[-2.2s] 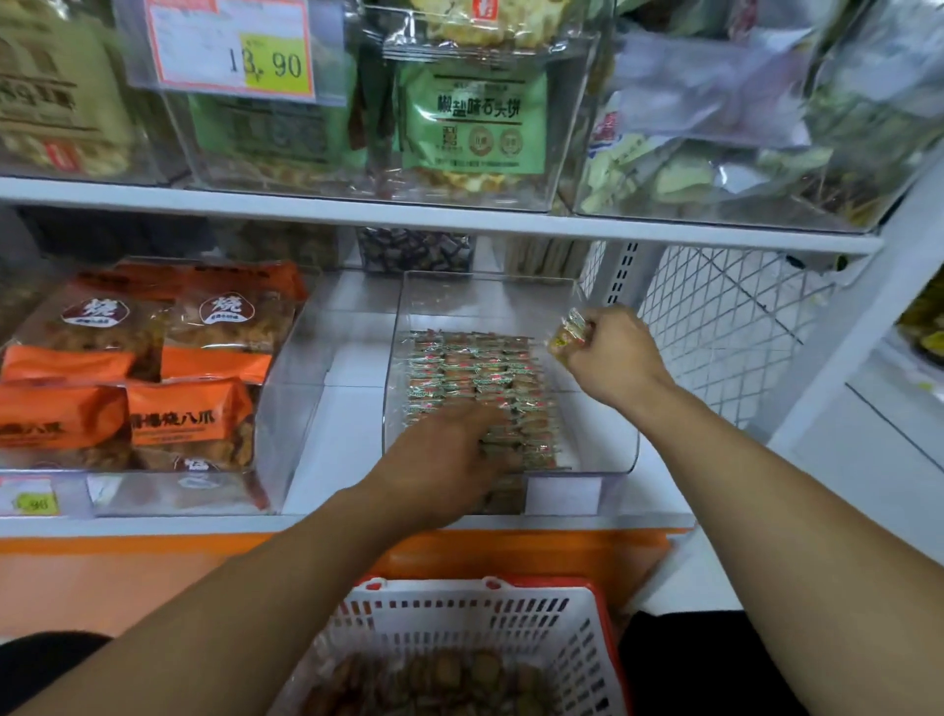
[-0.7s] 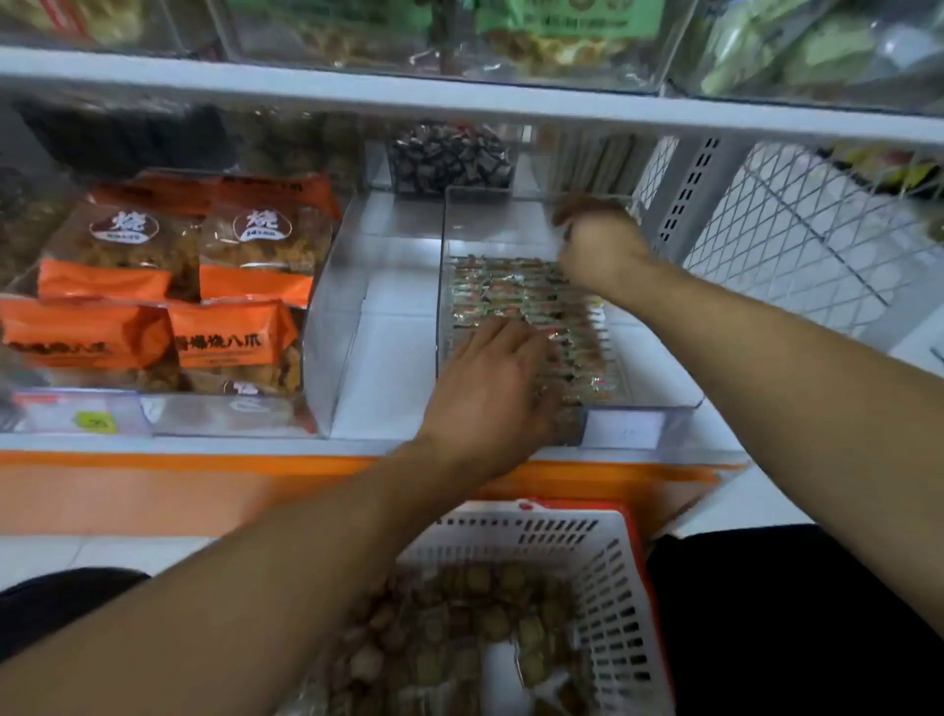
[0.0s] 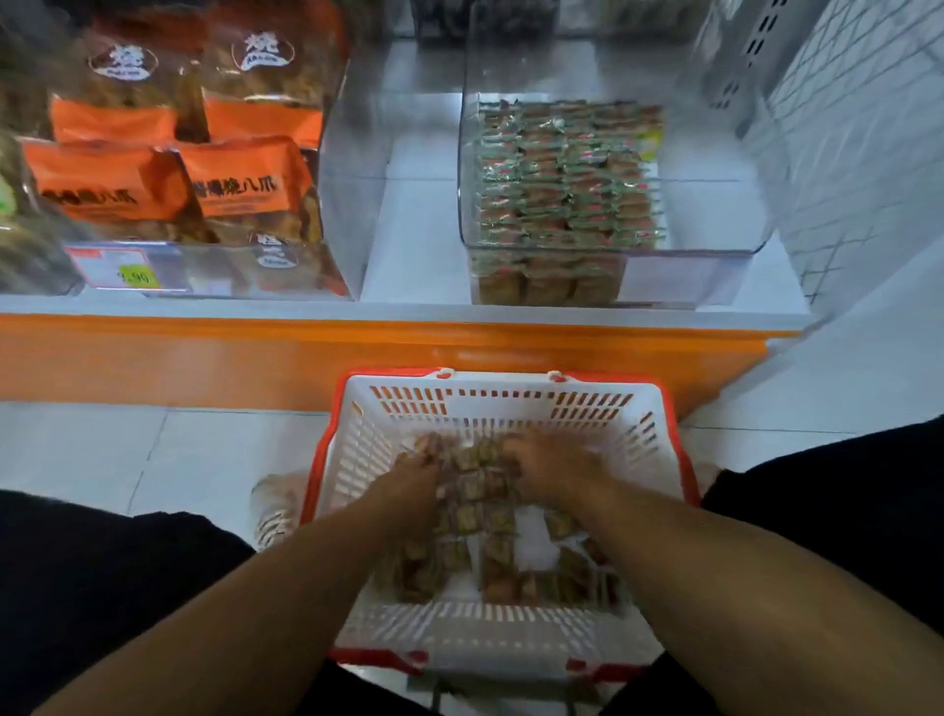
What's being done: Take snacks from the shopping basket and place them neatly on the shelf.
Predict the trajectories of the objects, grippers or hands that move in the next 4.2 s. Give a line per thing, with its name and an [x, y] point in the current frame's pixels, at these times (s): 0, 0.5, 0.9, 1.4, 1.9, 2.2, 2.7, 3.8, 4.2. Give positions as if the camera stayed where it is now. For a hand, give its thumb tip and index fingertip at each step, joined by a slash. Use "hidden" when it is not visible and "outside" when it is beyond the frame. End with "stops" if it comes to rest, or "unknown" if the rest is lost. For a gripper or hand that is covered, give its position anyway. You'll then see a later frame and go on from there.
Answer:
handful of wrapped brown snacks: hidden hidden hidden [465, 473] [487, 431] [484, 408] [505, 311] [515, 323] [492, 290]
left hand: [442, 499]/[440, 460] [438, 496]/[441, 437] [456, 501]/[451, 454] [451, 492]/[454, 480] [471, 443]/[476, 441] [474, 408]/[497, 411] [492, 292]/[521, 295] [514, 303]/[514, 328] [471, 285]/[488, 293]
right hand: [501, 475]/[496, 463] [499, 471]/[491, 435] [480, 495]/[481, 452] [465, 498]/[472, 471] [514, 420]/[501, 395] [525, 409]/[509, 367] [512, 307]/[518, 258] [529, 334]/[538, 270] [564, 271]/[545, 243]

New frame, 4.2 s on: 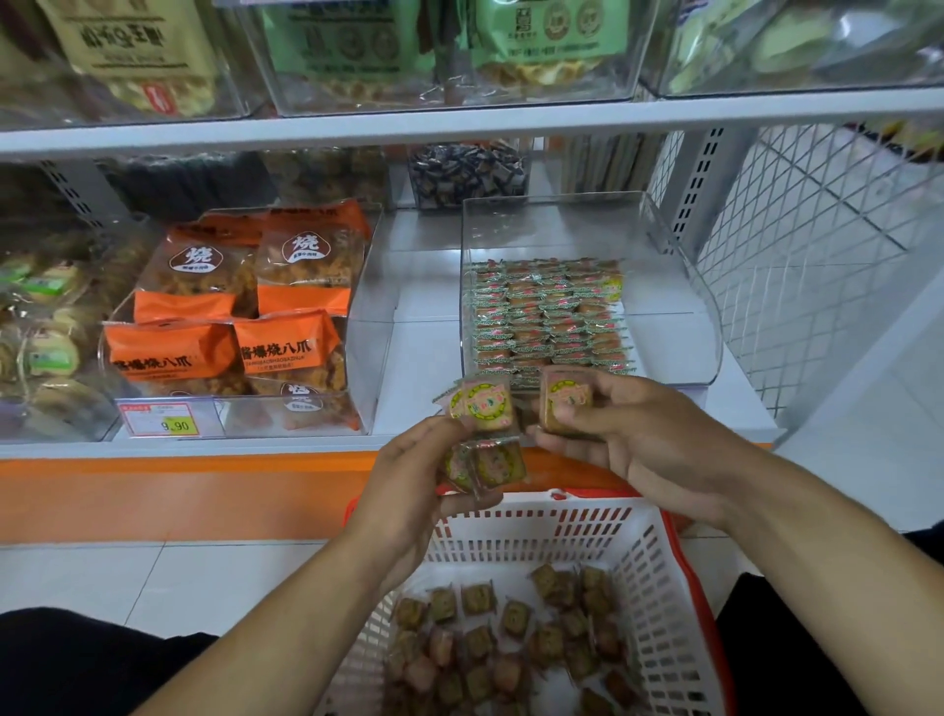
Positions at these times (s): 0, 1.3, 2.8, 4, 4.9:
handful of wrapped brown snacks: [494, 428] [510, 427] [548, 359] [508, 352] [518, 394]
left hand: [476, 424]/[490, 429] [520, 445]/[522, 423] [561, 367]/[560, 323] [505, 346]/[473, 274] [488, 320]/[538, 367]
right hand: [554, 412]/[536, 387] [543, 392]/[513, 386] [615, 299]/[615, 256] [537, 362]/[512, 345] [510, 425]/[498, 359]

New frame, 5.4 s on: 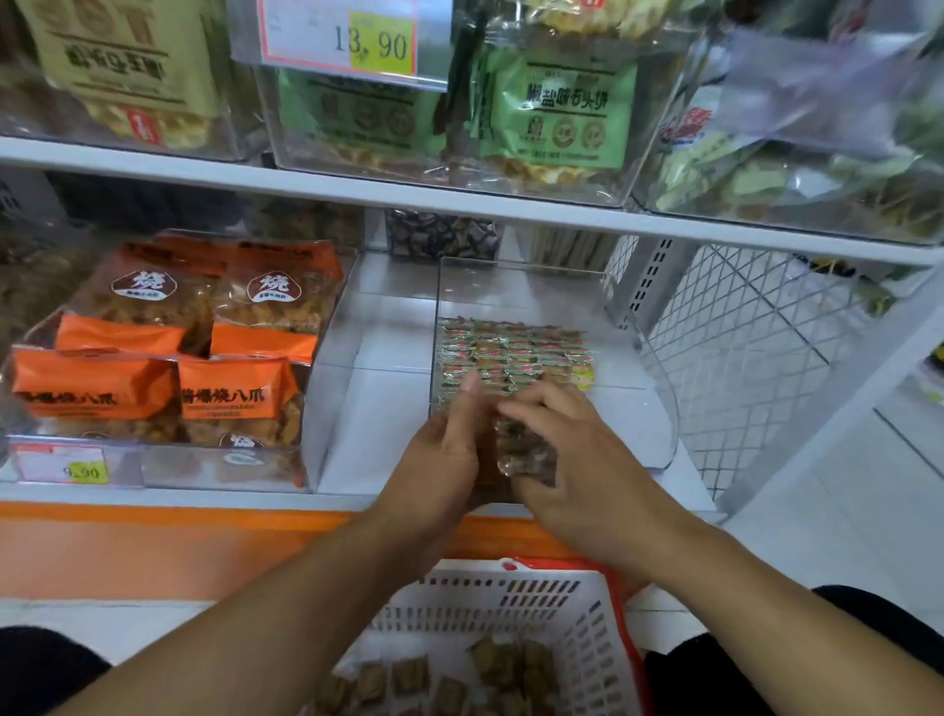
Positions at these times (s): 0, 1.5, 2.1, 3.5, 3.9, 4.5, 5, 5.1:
handful of wrapped brown snacks: hidden hidden hidden [443, 568] [459, 536] [463, 510] [471, 497] [475, 479]
left hand: [480, 372]/[525, 411] [427, 618]/[444, 587] outside/[386, 694] unknown
right hand: [512, 474]/[481, 399] [495, 649]/[499, 640] outside/[443, 681] [407, 600]/[392, 574] [423, 606]/[431, 456] [475, 515]/[476, 494] [488, 521]/[465, 466] [499, 498]/[500, 402]

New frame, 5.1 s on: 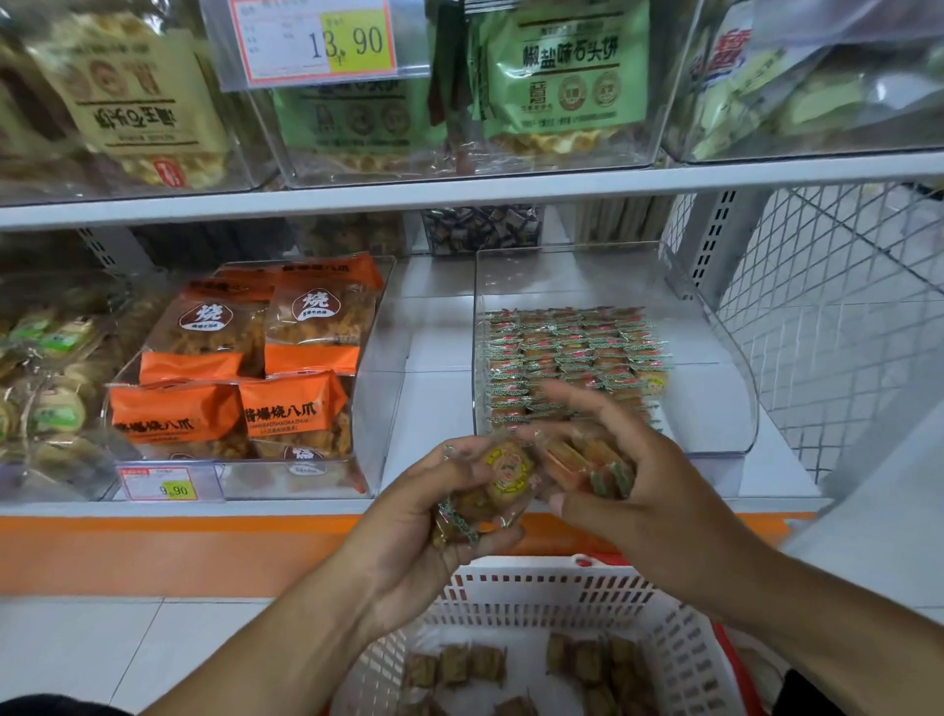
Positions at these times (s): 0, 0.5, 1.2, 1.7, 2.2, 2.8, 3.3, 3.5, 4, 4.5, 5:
handful of wrapped brown snacks: [519, 480] [516, 509] [512, 512] [501, 498] [503, 497] [485, 473] [498, 483] [512, 468] [545, 481] [546, 460] [507, 432]
left hand: [500, 489]/[510, 450] [523, 498]/[527, 466] [512, 510]/[515, 457] [478, 453]/[486, 466] [478, 462]/[492, 458] [453, 438]/[474, 435] [494, 460]/[503, 458] [517, 460]/[519, 450] [577, 414]/[584, 428] [570, 408]/[584, 428] [497, 356]/[547, 386]
right hand: [547, 498]/[537, 397] [511, 544]/[489, 428] [516, 510]/[500, 416] [512, 520]/[510, 438] [521, 505]/[532, 443] [543, 491]/[523, 449] [532, 457]/[511, 437] [545, 435]/[517, 431] [676, 364]/[670, 326] [652, 378]/[656, 359] [592, 348]/[576, 309]

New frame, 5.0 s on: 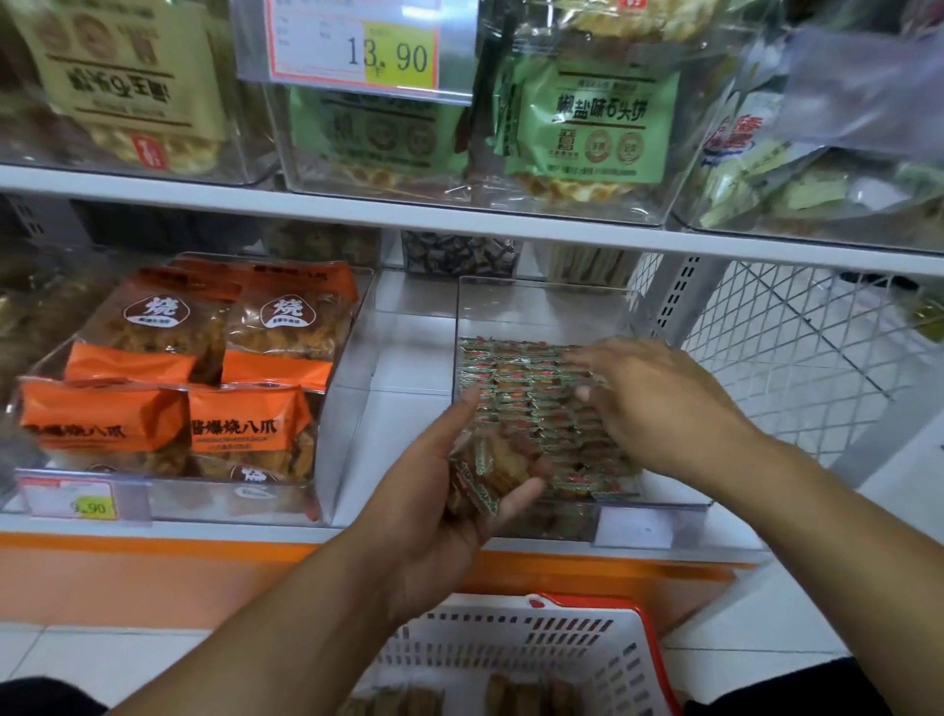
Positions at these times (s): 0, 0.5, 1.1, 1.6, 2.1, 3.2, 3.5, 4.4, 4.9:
handful of wrapped brown snacks: [488, 472] [486, 474] [511, 456] [495, 433] [471, 428] [506, 490] [527, 489] [626, 452] hidden
left hand: [486, 392]/[531, 427] [498, 447]/[536, 432] [466, 497]/[505, 398] [493, 486]/[491, 394] [481, 471]/[490, 374] [457, 399]/[539, 445] [466, 399]/[546, 452] [550, 576]/[544, 462] [542, 647]/[551, 615]
right hand: [574, 390]/[559, 349] [549, 439]/[564, 372] [546, 506]/[525, 424] [577, 412]/[557, 359] [522, 437]/[488, 441] [512, 529]/[466, 432] [515, 531]/[479, 433] [656, 449]/[632, 441] [632, 454]/[620, 465]

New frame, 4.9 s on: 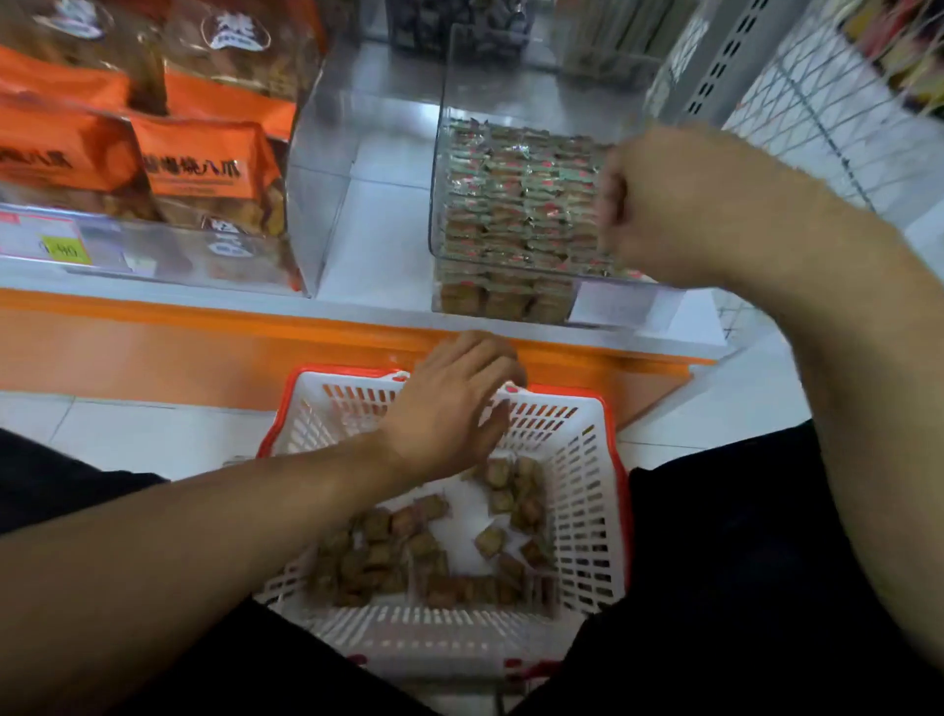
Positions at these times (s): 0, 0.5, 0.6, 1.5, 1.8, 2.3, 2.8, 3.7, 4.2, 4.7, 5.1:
handful of wrapped brown snacks: hidden hidden hidden [456, 514] [464, 479] [496, 316] [501, 246] [491, 266] [535, 284] [616, 283] [629, 254]
left hand: [509, 400]/[520, 377] [430, 537]/[424, 516] [423, 535]/[425, 503] [434, 524]/[432, 520] [445, 473]/[458, 475] [484, 317]/[511, 311] [483, 248]/[497, 264] [458, 221]/[505, 247] [548, 312]/[516, 301] [563, 342]/[541, 315] [547, 282]/[542, 242]
right hand: [621, 218]/[606, 229] [512, 519]/[519, 463] [517, 515]/[518, 465] [471, 509]/[478, 522] [456, 490]/[457, 465] [491, 316]/[503, 256] [520, 234]/[488, 232] [515, 281]/[522, 194] [519, 328]/[523, 264] [598, 315]/[586, 268] [663, 257]/[647, 247]

